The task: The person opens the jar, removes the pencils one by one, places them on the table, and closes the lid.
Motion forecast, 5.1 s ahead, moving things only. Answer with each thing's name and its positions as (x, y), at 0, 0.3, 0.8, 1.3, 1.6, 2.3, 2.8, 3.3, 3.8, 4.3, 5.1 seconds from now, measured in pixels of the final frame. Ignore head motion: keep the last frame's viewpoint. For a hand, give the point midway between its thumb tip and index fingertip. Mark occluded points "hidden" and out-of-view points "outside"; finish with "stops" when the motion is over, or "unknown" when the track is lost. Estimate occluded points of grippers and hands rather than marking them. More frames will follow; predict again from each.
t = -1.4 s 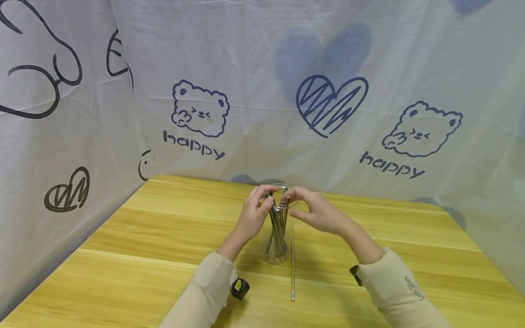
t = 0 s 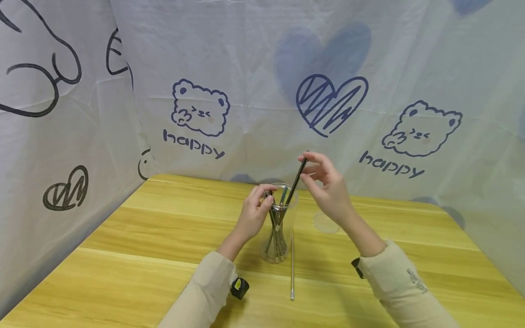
black striped pencil: (291, 193) (297, 183) (303, 175) (318, 163) (327, 159) (324, 179) (320, 190) (316, 201) (311, 213) (306, 224) (305, 240)
right hand: (298, 166) (303, 160) (312, 154) (322, 149) (332, 143) (327, 160) (321, 171) (316, 182) (311, 192) (306, 199) (302, 212)

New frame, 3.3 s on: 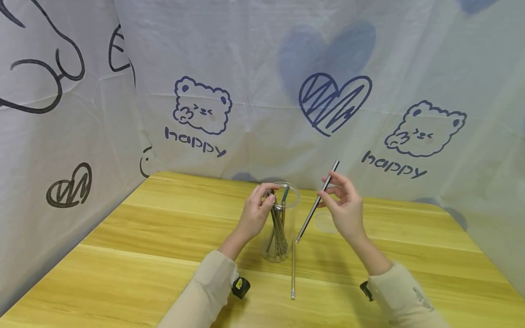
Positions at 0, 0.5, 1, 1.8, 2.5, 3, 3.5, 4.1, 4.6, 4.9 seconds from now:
black striped pencil: (317, 201) (312, 213) (307, 224) (306, 239) (303, 254) (300, 258) (299, 261) stops
right hand: (318, 181) (313, 192) (308, 199) (304, 211) (299, 225) (297, 230) (295, 234) (294, 236) (294, 236) (296, 232)

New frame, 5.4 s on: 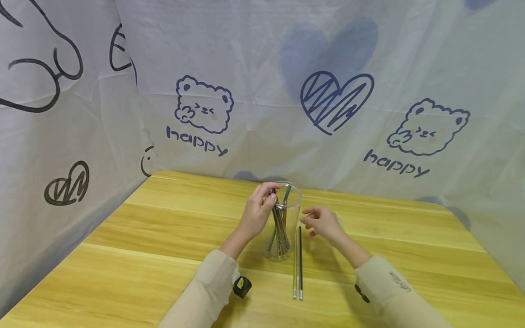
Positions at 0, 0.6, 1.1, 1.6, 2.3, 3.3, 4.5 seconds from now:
red pencil: hidden hidden hidden hidden hidden (287, 223) (293, 191)
right hand: (299, 213) (302, 195) (301, 183) (286, 191) (279, 202) (281, 202) (295, 172)

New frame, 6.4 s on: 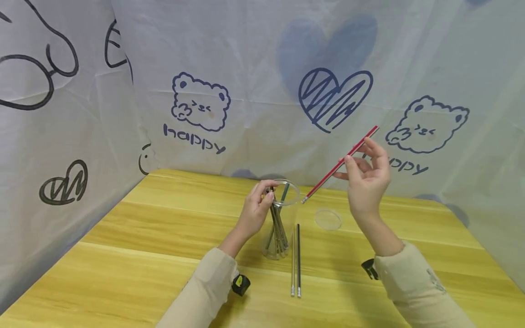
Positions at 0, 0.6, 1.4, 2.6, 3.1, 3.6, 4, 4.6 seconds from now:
red pencil: (340, 164) (334, 186) (323, 213) (315, 243) (310, 254) (307, 260) stops
right hand: (349, 148) (339, 167) (328, 190) (314, 215) (307, 225) (302, 232) (301, 235) (299, 236)

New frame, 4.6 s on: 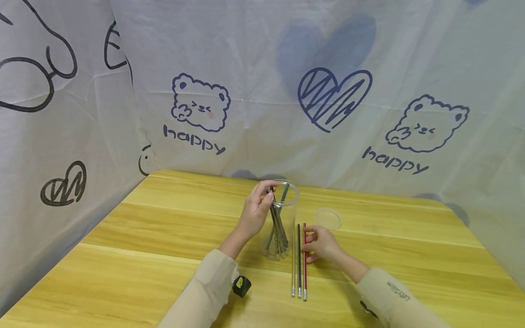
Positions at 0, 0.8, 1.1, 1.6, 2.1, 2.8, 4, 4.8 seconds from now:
right hand: (299, 236) (299, 232) (303, 218) (309, 196) (304, 185) (287, 187) (270, 196) (270, 198)

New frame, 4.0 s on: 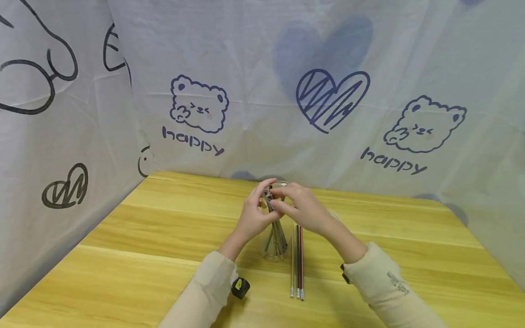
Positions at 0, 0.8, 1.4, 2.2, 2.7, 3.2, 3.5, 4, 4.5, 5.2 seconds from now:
dark blue striped pencil: hidden hidden (278, 222) (281, 208) (290, 190) (304, 176) (316, 170) (335, 167) (340, 178) (326, 215)
right hand: (268, 196) (268, 198) (273, 197) (284, 179) (294, 164) (307, 160) (321, 153) (349, 148) (350, 156) (328, 187)

